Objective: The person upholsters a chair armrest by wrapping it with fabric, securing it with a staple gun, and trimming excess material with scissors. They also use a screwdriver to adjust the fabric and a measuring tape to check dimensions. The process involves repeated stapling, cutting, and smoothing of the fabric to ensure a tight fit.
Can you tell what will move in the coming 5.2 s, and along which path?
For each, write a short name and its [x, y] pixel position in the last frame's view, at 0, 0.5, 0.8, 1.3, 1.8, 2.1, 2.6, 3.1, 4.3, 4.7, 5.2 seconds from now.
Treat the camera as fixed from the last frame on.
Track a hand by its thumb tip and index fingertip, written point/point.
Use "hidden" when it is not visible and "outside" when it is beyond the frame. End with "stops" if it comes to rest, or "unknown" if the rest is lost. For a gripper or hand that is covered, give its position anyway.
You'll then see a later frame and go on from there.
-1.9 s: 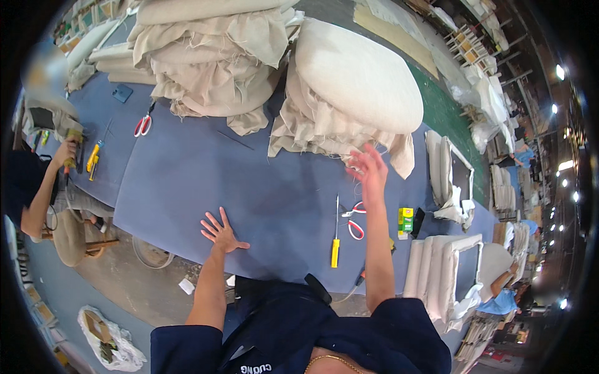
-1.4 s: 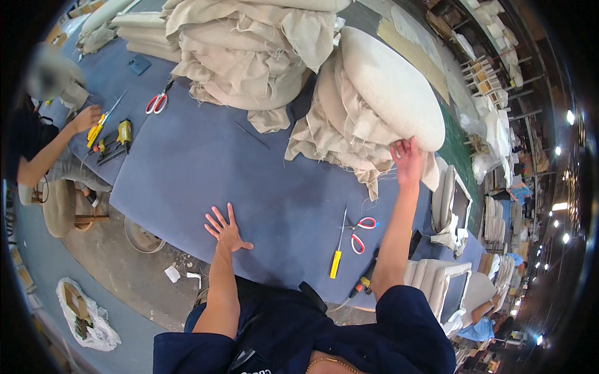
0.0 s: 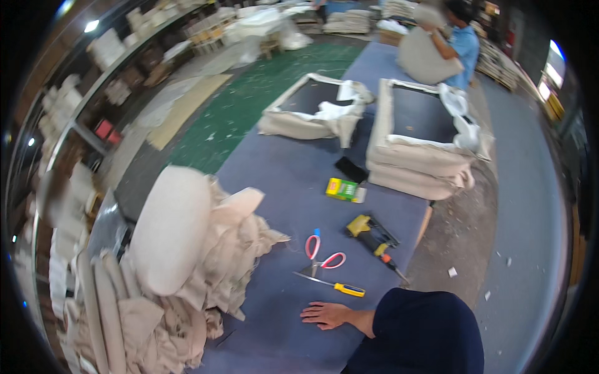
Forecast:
beige fabric-covered seat cushion with black base: [84, 309] [84, 309] [84, 309] [118, 353] [240, 357] [263, 363] [279, 352] outside outside outside [266, 372]
yellow-handled screwdriver: [332, 284] [332, 284] [332, 284] [332, 284] [332, 284] [332, 284] [332, 284] [332, 284] [332, 284] [335, 273] [342, 274]
left hand: [287, 352]/[251, 353] [107, 336]/[83, 319] [93, 333]/[81, 320] outside [336, 358]/[325, 359] outside outside outside outside outside outside

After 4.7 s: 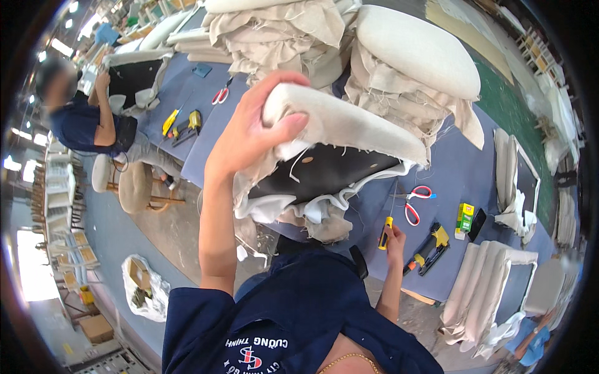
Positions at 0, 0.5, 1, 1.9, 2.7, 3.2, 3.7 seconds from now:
beige fabric-covered seat cushion with black base: [328, 159] [339, 168] [354, 156] [356, 163] [320, 170] [323, 170] [328, 169]
yellow-handled screwdriver: [390, 215] [392, 222] [396, 220] [402, 213] [395, 198] [395, 198] [405, 207]
left hand: [303, 120]/[302, 88] [288, 115]/[288, 83] [233, 116]/[231, 83] [303, 132]/[298, 88] [309, 154]/[309, 101] [311, 143]/[313, 93] [317, 141]/[316, 94]
right hand: [385, 228]/[387, 222] [388, 237]/[393, 232] [463, 225]/[463, 228] [399, 228]/[406, 221] [400, 252]/[415, 234] [402, 258]/[416, 239] [408, 271]/[426, 251]

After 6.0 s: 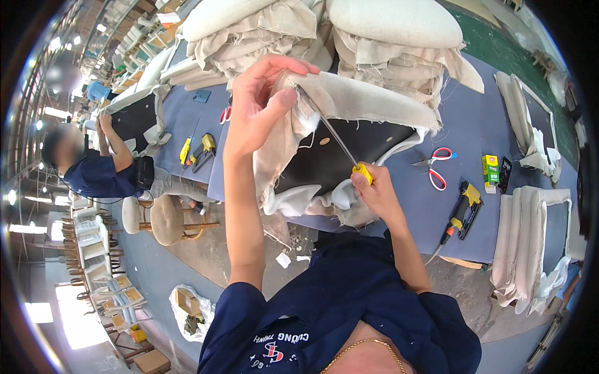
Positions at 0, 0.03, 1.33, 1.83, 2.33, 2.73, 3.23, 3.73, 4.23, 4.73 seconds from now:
beige fabric-covered seat cushion with black base: [342, 145] [341, 146] [344, 167] [344, 165] [347, 160] [335, 172] [330, 172] [315, 155] [295, 114] [295, 105]
yellow-handled screwdriver: [342, 147] [341, 148] [368, 156] [379, 152] [383, 183] [416, 209] [385, 197] stops
left hand: [297, 101]/[306, 72] [296, 98]/[305, 72] [316, 120]/[322, 103] [330, 108]/[331, 101] [341, 102]/[341, 94] [341, 111]/[346, 107] [355, 102]/[359, 102] [348, 89]/[353, 84] [308, 63]/[315, 62] [298, 109]/[286, 91]
right hand: [349, 175]/[357, 185] [349, 175]/[357, 184] [379, 174]/[378, 174] [389, 168]/[378, 171] [389, 168]/[377, 206] [421, 199]/[413, 203] [384, 145]/[385, 122] [349, 62]/[359, 85] [302, 32]/[329, 68] [273, 32]/[306, 57]

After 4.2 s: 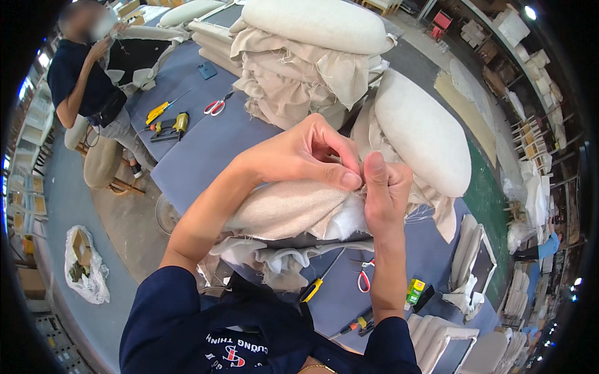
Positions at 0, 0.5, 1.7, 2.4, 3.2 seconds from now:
beige fabric-covered seat cushion with black base: [304, 223] [307, 207] [222, 251] [245, 207] [301, 259]
left hand: [353, 185]/[357, 183] [303, 201]/[308, 188] [250, 218]/[215, 172] [249, 193]/[233, 151] [318, 251]/[333, 243]
right hand: [376, 153]/[362, 195] [346, 116]/[350, 162] [211, 169]/[258, 205] [234, 124]/[253, 176] [331, 260]/[349, 238]

